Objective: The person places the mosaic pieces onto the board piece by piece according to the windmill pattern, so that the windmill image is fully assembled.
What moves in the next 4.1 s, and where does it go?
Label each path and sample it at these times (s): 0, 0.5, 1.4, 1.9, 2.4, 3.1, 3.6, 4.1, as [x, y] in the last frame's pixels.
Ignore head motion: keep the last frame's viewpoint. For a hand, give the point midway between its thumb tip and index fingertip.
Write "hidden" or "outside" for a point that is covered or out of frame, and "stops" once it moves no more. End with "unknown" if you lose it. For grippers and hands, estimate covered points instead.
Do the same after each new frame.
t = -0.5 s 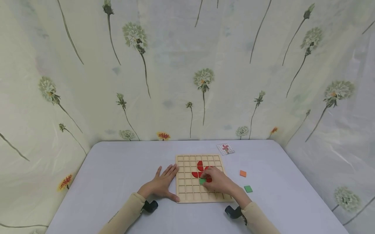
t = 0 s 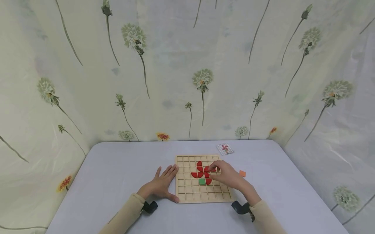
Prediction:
orange square tile: [243, 174] [243, 173] [242, 173] [242, 173] [241, 171] [220, 176] [207, 185] [204, 190]
right hand: [216, 172] [238, 163] [248, 172] [248, 172] [246, 170] [226, 174] [213, 183] [211, 187]

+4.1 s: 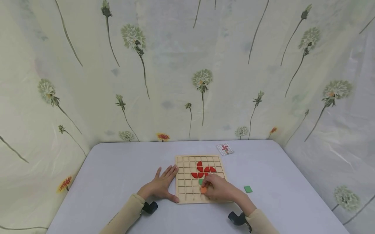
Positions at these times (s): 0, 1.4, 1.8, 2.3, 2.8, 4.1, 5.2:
green square tile: [248, 189] [248, 189] [248, 189] [248, 189] [248, 189] [235, 185] hidden
right hand: [211, 188] [219, 182] [238, 179] [251, 184] [253, 187] [240, 183] unknown

